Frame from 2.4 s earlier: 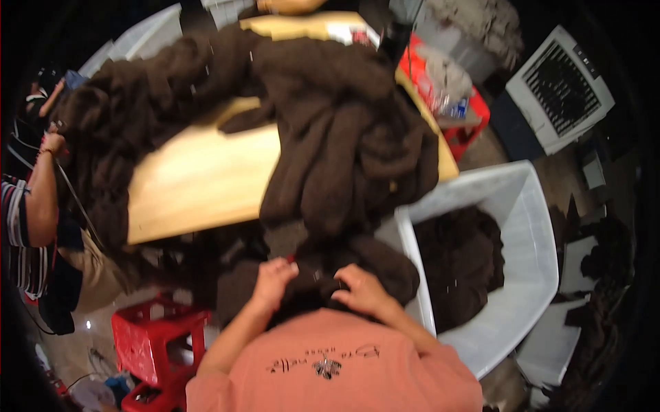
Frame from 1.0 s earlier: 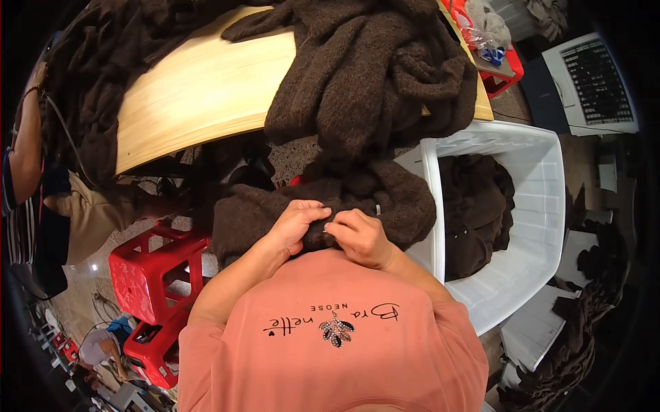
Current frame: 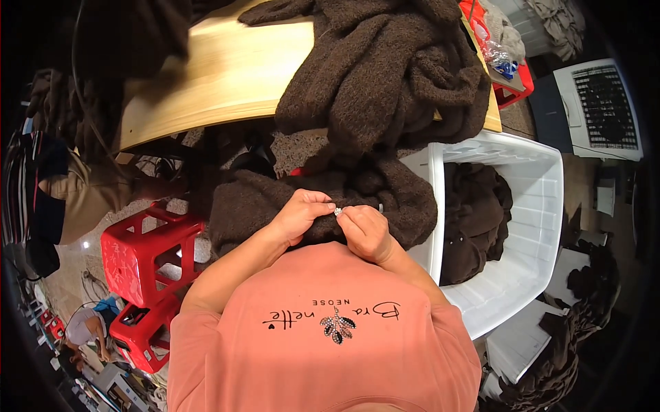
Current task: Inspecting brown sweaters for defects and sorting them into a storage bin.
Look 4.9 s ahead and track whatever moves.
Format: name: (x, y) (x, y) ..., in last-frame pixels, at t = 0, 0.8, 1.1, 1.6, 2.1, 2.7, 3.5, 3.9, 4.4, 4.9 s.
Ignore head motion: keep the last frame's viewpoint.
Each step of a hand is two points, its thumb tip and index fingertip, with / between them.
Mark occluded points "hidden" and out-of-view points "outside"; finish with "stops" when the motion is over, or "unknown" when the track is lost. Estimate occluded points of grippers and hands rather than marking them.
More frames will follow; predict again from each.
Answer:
brown knit buttoned sweater: (325, 201) (326, 195) (298, 200) (275, 194) (284, 193) (283, 189) (317, 202) (322, 190) stops
left hand: (334, 207)/(337, 210) (331, 196)/(335, 200) (336, 192)/(339, 195) (332, 182)/(332, 192) (335, 191)/(335, 195) (332, 194)/(333, 188) (324, 204)/(328, 201) (322, 193)/(325, 188) (311, 205)/(308, 206) (322, 213)/(321, 209)
right hand: (346, 222)/(344, 216) (345, 214)/(337, 207) (342, 207)/(336, 203) (342, 207)/(329, 200) (342, 207)/(335, 202) (341, 199)/(336, 193) (337, 204)/(335, 201) (342, 199)/(340, 190) (354, 211)/(349, 195) (331, 211)/(331, 207)

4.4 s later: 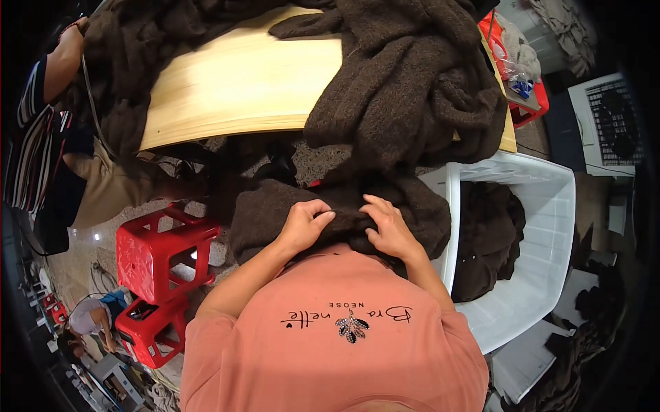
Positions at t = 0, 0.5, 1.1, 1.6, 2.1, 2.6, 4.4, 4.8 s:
left hand: (332, 216)/(328, 217) (342, 225)/(341, 220) (347, 230)/(349, 225) (342, 226)/(342, 227) (336, 203)/(340, 203) (328, 197)/(332, 195) (348, 221)/(351, 214) (345, 215)/(349, 211)
right hand: (372, 225)/(368, 209) (351, 223)/(351, 219) (350, 217)/(350, 217) (345, 220)/(347, 223) (371, 240)/(383, 218) (398, 224)/(398, 215) (364, 223)/(359, 215) (361, 224)/(360, 219)

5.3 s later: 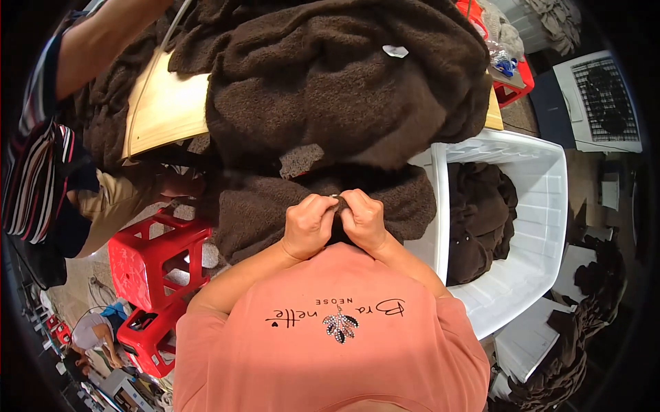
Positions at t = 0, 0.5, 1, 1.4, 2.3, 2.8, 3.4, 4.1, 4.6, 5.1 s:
left hand: (328, 208)/(333, 202) (316, 213)/(314, 212) (328, 215)/(328, 212) (323, 200)/(327, 192) (346, 208)/(349, 209) (342, 216)/(346, 215) (329, 213)/(334, 206) (327, 209)/(334, 205) (307, 207)/(308, 202) (275, 231)/(278, 188)
right hand: (349, 205)/(344, 201) (353, 216)/(353, 200) (355, 211)/(361, 207) (371, 226)/(380, 209) (361, 232)/(356, 224) (353, 226)/(350, 221) (348, 218)/(340, 206) (347, 210)/(345, 206) (369, 206)/(367, 194) (390, 214)/(389, 188)

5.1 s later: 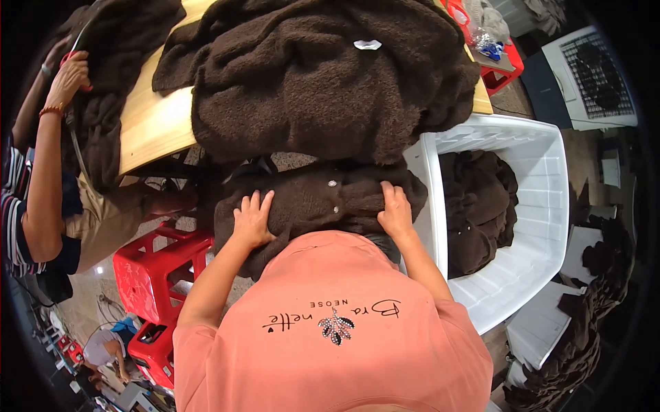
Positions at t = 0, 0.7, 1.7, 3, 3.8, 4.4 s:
brown knit buttoned sweater: (322, 201) (369, 197) (484, 210) stops
brown knit buttoned sweater: (315, 82) (315, 82) (319, 97) (276, 146) (316, 196) (321, 204)
left hand: (272, 234)/(272, 192) (435, 197)/(447, 178) (356, 246)/(359, 237) (157, 374)/(151, 364) (335, 238)/(338, 220) (255, 206)/(254, 196)
right hand: (385, 209)/(382, 183) (425, 213)/(433, 199) (388, 165)/(374, 149) (421, 135)/(423, 135) (375, 230)/(362, 222) (384, 213)/(380, 204)

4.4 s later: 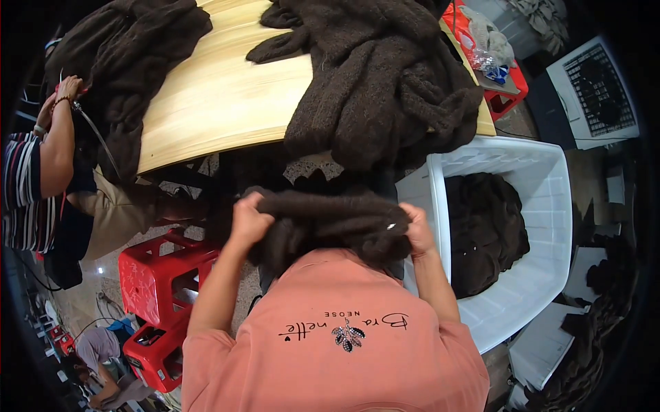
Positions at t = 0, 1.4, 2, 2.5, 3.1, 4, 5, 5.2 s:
brown knit buttoned sweater: (330, 218) (342, 223) (337, 203) stops
left hand: (268, 216)/(268, 206) (338, 245)/(347, 228) (334, 214)/(335, 215) (334, 202)/(337, 200) (334, 201)/(335, 203) (329, 210)/(334, 204) (316, 215)/(329, 205) (316, 217)/(328, 207)
right hand: (389, 226)/(386, 218) (345, 244)/(345, 223) (346, 215)/(343, 207) (356, 235)/(345, 222) (354, 236)/(353, 229) (348, 218)/(342, 208) stops

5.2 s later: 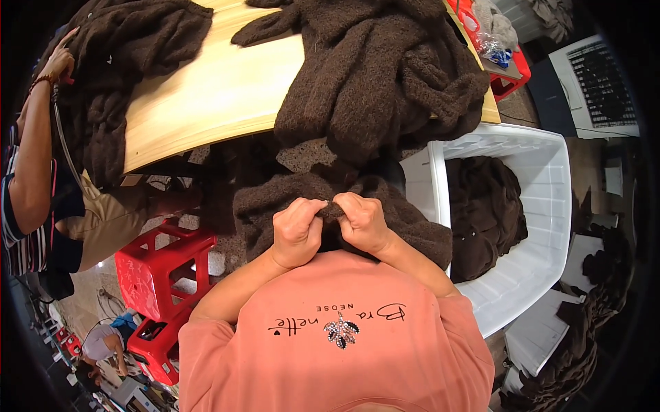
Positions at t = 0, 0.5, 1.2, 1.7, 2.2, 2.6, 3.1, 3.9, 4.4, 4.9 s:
brown knit buttoned sweater: (338, 209) (338, 210) (337, 215) (340, 212) (328, 207) (325, 201) (345, 205) (344, 211) stops
left hand: (312, 214)/(325, 205) (311, 219)/(323, 208) (317, 197)/(319, 201) (324, 222)/(324, 219) (328, 216)/(329, 208) (331, 218)/(327, 215) (206, 411)/(198, 392) unknown
right hand: (341, 214)/(339, 206) (341, 218)/(343, 215) (361, 227)/(348, 213) (334, 213)/(337, 210) (337, 211)/(338, 211) (333, 211)/(332, 209) (316, 227)/(320, 222) (317, 229)/(321, 227) (317, 231)/(320, 226) (336, 205)/(344, 212)

